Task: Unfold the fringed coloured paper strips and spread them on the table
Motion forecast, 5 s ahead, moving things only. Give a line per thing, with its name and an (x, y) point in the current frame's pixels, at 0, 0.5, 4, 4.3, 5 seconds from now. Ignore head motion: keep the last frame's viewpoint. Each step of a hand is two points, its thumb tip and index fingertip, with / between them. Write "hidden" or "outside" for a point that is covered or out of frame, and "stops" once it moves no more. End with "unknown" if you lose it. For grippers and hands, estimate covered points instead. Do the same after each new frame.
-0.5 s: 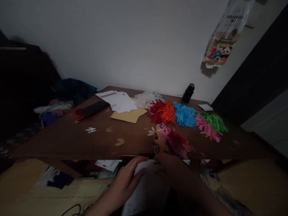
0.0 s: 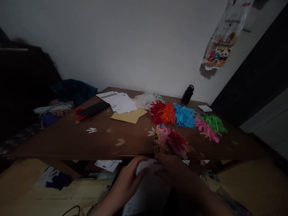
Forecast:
large yellow paper sheet: (126, 117) (126, 117) (125, 149) (122, 150) (113, 146)
left hand: (144, 168)/(148, 159) (146, 166)/(149, 158) (105, 171)/(97, 186) (103, 173)/(105, 175) (111, 167)/(108, 177)
right hand: (159, 173)/(154, 164) (158, 170)/(157, 162) (146, 159)/(144, 149) (135, 160)/(133, 154) (114, 157)/(109, 153)

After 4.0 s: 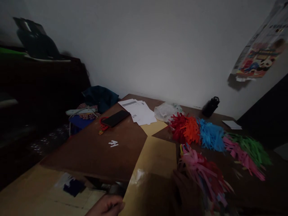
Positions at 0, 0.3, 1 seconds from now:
large yellow paper sheet: (152, 177) (152, 179) (144, 178)
left hand: (128, 201)/outside (125, 201)/(126, 202) (137, 200)/(134, 214)
right hand: (174, 191)/(171, 176) (162, 192)/(159, 182) (143, 190)/(137, 183)

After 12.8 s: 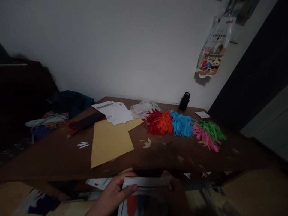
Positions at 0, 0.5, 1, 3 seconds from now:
left hand: (137, 183)/(136, 172) (135, 194)/(136, 197) (138, 192)/(143, 185) (141, 188)/(139, 166)
right hand: (159, 187)/(162, 188) (158, 195)/(156, 194) (162, 193)/(153, 183) (142, 196)/(136, 187)

